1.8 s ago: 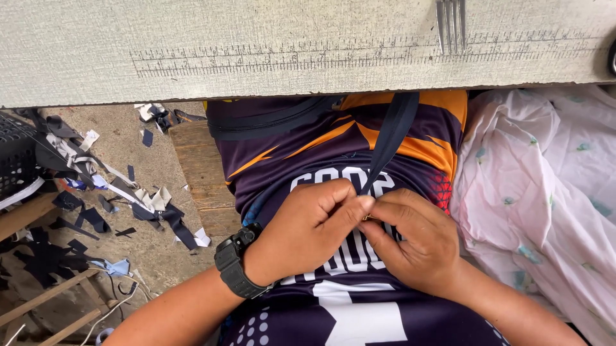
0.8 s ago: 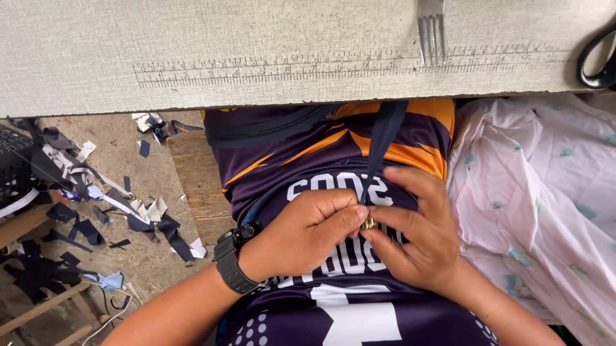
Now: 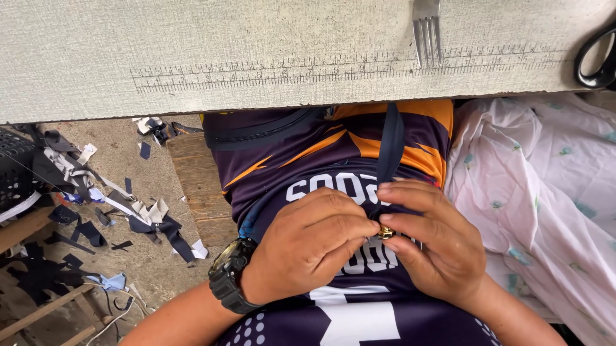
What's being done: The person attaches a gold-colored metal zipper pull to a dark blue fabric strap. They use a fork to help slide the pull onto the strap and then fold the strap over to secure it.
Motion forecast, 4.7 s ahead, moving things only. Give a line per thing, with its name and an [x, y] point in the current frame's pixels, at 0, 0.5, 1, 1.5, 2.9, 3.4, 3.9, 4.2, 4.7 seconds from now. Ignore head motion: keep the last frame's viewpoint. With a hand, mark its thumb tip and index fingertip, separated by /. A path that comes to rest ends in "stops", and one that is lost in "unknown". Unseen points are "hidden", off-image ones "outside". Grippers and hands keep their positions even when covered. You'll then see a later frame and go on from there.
dark blue fabric zipper strap: [393, 135] [392, 136] [392, 144] [404, 142] [404, 148] [394, 149] [385, 149] stops
gold metal zipper pull: [385, 232] [384, 245] [380, 242] [379, 249] [380, 244] [386, 249] [381, 242] [383, 239] [379, 236]
left hand: [367, 233]/[376, 228] [373, 249]/[376, 243] [361, 244]/[370, 241] [357, 255]/[368, 251] [364, 252]/[371, 252] [363, 246]/[370, 246] [359, 243]/[364, 241] [361, 245]/[368, 239] [357, 238]/[368, 231]
right hand: [393, 242]/[383, 219] [385, 249]/[390, 245] [384, 251]/[385, 237] [388, 257]/[391, 248] [385, 264]/[397, 231] [385, 252]/[387, 238] [387, 250]/[379, 230] [386, 250]/[385, 235] [380, 241]/[382, 225]

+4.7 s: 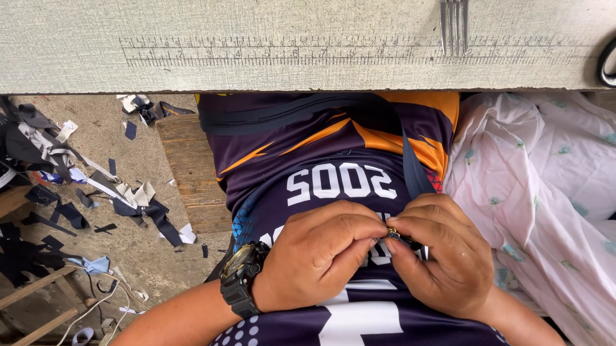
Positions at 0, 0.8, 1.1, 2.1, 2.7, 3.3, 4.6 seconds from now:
dark blue fabric zipper strap: [405, 141] [409, 145] [396, 147] [440, 144] [439, 141] [381, 237] [415, 144]
gold metal zipper pull: [393, 233] [383, 235] [403, 194] [412, 185] [415, 176] [152, 219] [351, 175]
silver metal fork: [454, 19] [454, 19] [454, 19] [454, 19] [454, 19] [454, 19] [460, 188]
left hand: [371, 235]/[383, 228] [376, 235]/[380, 226] [397, 219]/[408, 180] [413, 210]/[402, 175] [402, 198]/[403, 156] [170, 246]/[172, 187] [352, 187]/[352, 157]
right hand: [391, 237]/[394, 221] [381, 238]/[381, 225] [406, 196]/[409, 186] [432, 199]/[451, 199] [429, 204]/[435, 216] [490, 11]/outside [448, 197]/[439, 185]

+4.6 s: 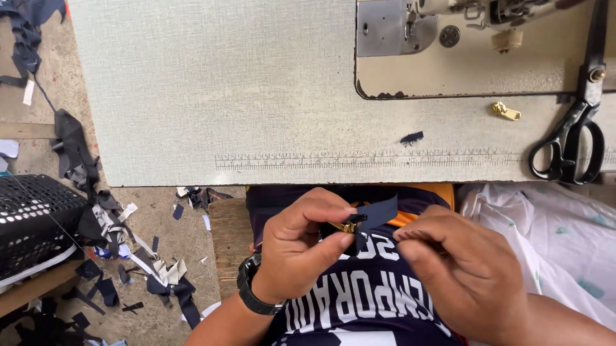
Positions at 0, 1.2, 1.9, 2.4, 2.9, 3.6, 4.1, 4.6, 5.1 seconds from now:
dark blue fabric zipper strap: [382, 210] [370, 214] [372, 205] [389, 207] [392, 204] [389, 203] [389, 209] [393, 208] [390, 215]
gold metal zipper pull: [347, 228] [366, 244] [368, 233] [355, 233] [372, 245] [368, 246] [358, 241] [359, 232] [358, 231]
silver metal fork: [412, 235] [410, 250] [394, 248] [404, 258] [397, 260] [389, 262] [410, 262] [427, 249] [432, 265]
left hand: [349, 235]/[347, 217] [365, 247]/[367, 236] [362, 235]/[362, 230] [354, 242]/[354, 227] [369, 247]/[371, 246] [362, 245]/[367, 239] [357, 249]/[364, 235] [355, 237]/[362, 224] [351, 234]/[364, 222]
right hand: [408, 243]/[404, 236] [380, 251]/[375, 235] [364, 246]/[365, 247] [368, 256]/[381, 227] [367, 259]/[379, 255] [362, 257]/[377, 256] [388, 269]/[395, 232] [394, 244]/[397, 236] [415, 265]/[414, 263]

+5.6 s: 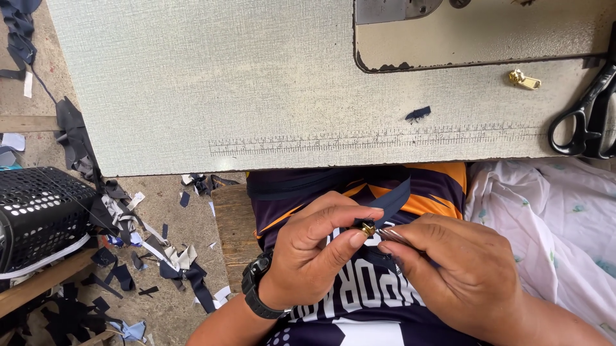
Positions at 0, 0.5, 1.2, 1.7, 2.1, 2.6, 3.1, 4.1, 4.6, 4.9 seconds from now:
dark blue fabric zipper strap: [394, 199] [396, 200] [400, 205] [398, 194] [401, 193] [382, 199] [377, 194] [369, 181] [394, 186] [399, 189]
silver metal fork: [395, 235] [395, 235] [398, 238] [434, 239] [410, 244] [447, 244] [467, 241] [482, 236] [485, 234] [461, 230]
left hand: [360, 234]/[376, 213] [368, 236]/[381, 218] [375, 237]/[394, 218] [370, 243]/[381, 220] [360, 236]/[384, 224] [362, 239]/[382, 218] [365, 240]/[377, 221] [377, 244]/[384, 227] [375, 242]/[385, 225] [366, 228]/[378, 214]
right hand: [390, 248]/[389, 235] [389, 242]/[388, 234] [396, 241]/[389, 236] [389, 243]/[392, 231] [400, 250]/[398, 244] [408, 254]/[412, 248] [401, 251]/[407, 247] [420, 256]/[452, 270] [409, 252]/[430, 262] [400, 236]/[416, 248]

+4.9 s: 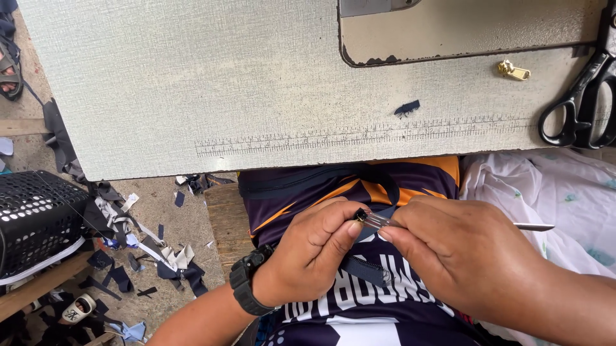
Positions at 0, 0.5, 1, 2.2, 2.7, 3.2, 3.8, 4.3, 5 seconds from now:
dark blue fabric zipper strap: [389, 186] [394, 187] [395, 186] [399, 187] [403, 189] [387, 196] [399, 192] [401, 194] [393, 201]
gold metal zipper pull: [359, 218] [362, 217] [363, 219] [360, 210] [368, 216] [366, 225] [370, 238] [360, 231] [358, 240]
silver metal fork: [452, 226] [444, 226] [449, 226] [423, 225] [413, 230] [431, 236] [415, 232] [457, 220] [456, 215]
left hand: [356, 227]/[368, 213] [358, 219]/[380, 217] [360, 225]/[380, 218] [354, 214]/[380, 210] [363, 221]/[385, 213] [362, 232]/[370, 230] [367, 240]/[373, 245] [360, 234]/[374, 239] [371, 247]/[368, 247]
right hand: [391, 234]/[408, 245] [392, 231]/[396, 241] [396, 232]/[404, 240] [405, 232]/[404, 236] [399, 242]/[395, 233] [398, 244]/[397, 247] [395, 243]/[396, 254] [384, 241]/[397, 246] [405, 247]/[387, 227]

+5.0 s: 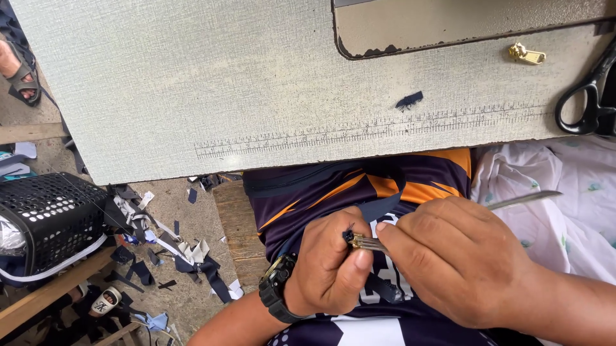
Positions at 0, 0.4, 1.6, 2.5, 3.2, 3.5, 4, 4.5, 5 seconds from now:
dark blue fabric zipper strap: [390, 202] [390, 203] [393, 199] [384, 177] [407, 169] [401, 169] [411, 181] stops
gold metal zipper pull: [354, 243] [360, 246] [361, 249] [336, 180] [365, 193] [361, 194] [360, 210] [374, 221] [375, 221]
silver metal fork: [452, 219] [438, 227] [455, 214] [543, 61] stops
left hand: [366, 252]/[365, 250] [368, 251]/[359, 254] [364, 253]/[368, 263] [323, 183]/[355, 179] [358, 198]/[363, 186] [360, 202]/[366, 181] [349, 214]/[376, 195] [368, 225]/[388, 205] [375, 228]/[354, 172]
right hand: [402, 251]/[384, 229] [387, 253]/[399, 241] [388, 253]/[401, 245] [464, 142]/[434, 144] [384, 216]/[382, 202] [368, 218]/[373, 206] [389, 221]/[388, 218] [387, 232]/[392, 231] [398, 225]/[397, 213]

